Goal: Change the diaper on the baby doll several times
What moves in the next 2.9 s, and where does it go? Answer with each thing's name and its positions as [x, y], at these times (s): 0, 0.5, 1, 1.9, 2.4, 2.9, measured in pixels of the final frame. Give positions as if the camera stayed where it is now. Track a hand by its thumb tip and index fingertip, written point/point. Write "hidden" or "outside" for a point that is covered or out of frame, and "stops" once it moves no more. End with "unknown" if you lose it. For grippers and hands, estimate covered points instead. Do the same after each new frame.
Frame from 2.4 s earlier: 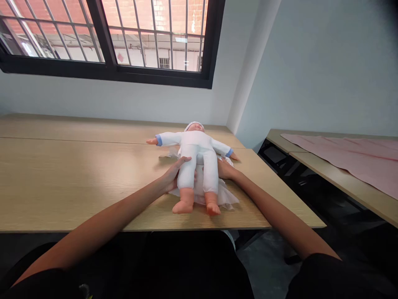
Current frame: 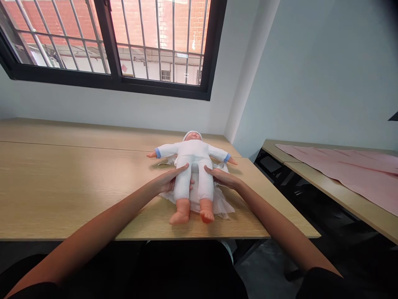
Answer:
left hand: [185, 166]/[195, 174] [189, 173]/[195, 177] [191, 171]/[200, 182] [187, 177]/[188, 175] unknown

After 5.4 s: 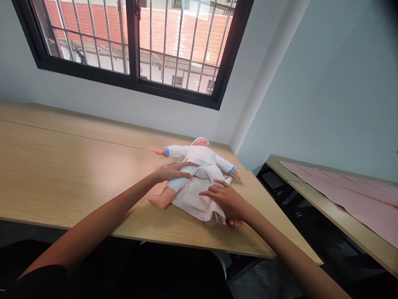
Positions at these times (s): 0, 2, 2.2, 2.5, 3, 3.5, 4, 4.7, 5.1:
white disposable diaper: [198, 193] [203, 164] [203, 163] [201, 164] stops
right hand: [215, 206]/[201, 197] [210, 154]/[208, 157] [211, 155]/[209, 158] [211, 155]/[213, 160] [214, 157]/[214, 165] [222, 164]/[223, 166] [219, 182]/[220, 184] [227, 166]/[231, 166] [230, 166]/[232, 163]

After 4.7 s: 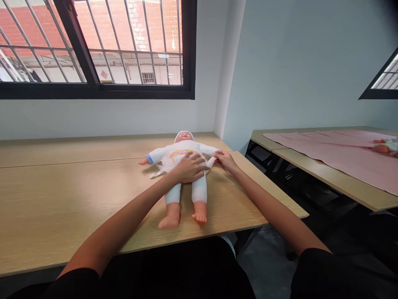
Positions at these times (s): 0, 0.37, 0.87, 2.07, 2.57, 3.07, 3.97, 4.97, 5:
left hand: [204, 172]/[210, 171] [204, 172]/[209, 169] [204, 172]/[206, 167] [207, 169]/[203, 170] [208, 170]/[204, 171] [213, 172]/[210, 164] [211, 169]/[206, 164] stops
right hand: [212, 154]/[215, 154] [213, 154]/[215, 151] [210, 171]/[210, 164] [210, 167]/[210, 168] [212, 159]/[213, 159] [211, 159]/[212, 159] [201, 154]/[203, 153] [194, 152]/[200, 150] [195, 151]/[200, 150]

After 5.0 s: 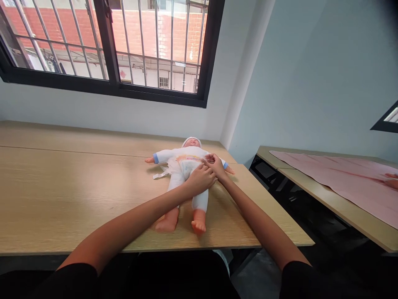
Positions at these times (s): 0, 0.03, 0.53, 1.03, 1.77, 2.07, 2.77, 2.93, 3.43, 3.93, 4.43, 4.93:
left hand: [216, 178]/[212, 179] [216, 178]/[212, 178] [214, 176]/[211, 175] [216, 177]/[211, 176] [212, 175]/[207, 165] [211, 171]/[205, 171] [160, 184]/[159, 176] [156, 180]/[156, 173] [174, 161]/[169, 161] [186, 162]/[179, 162] [190, 159]/[181, 161] [184, 166]/[181, 160]
right hand: [201, 159]/[206, 158] [202, 158]/[206, 158] [205, 162]/[204, 160] [205, 163]/[204, 157] [209, 162]/[204, 156] [206, 164]/[203, 160] [206, 164]/[202, 160] [202, 161]/[200, 157] [176, 164]/[176, 162] [178, 162]/[180, 154] [184, 157]/[183, 152] [188, 155]/[193, 152]

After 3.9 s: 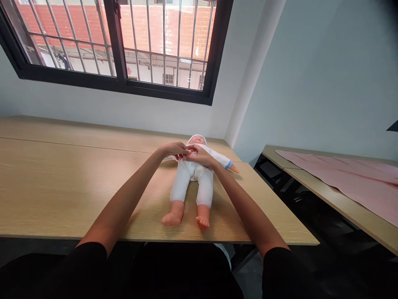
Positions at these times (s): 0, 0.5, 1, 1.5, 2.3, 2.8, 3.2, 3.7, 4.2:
left hand: [191, 158]/[185, 157] [195, 154]/[187, 156] [189, 162]/[186, 155] [185, 163]/[186, 156] [187, 156]/[190, 156] [195, 156]/[195, 156] [194, 154]/[195, 155] [199, 155]/[198, 157] [199, 155]/[197, 156]
right hand: [183, 158]/[185, 150] [190, 152]/[189, 148] [194, 151]/[198, 148] [194, 152]/[201, 152] [200, 150]/[203, 150] [201, 147]/[202, 148] [201, 147]/[202, 148] [203, 157]/[198, 149] [202, 154]/[200, 149]

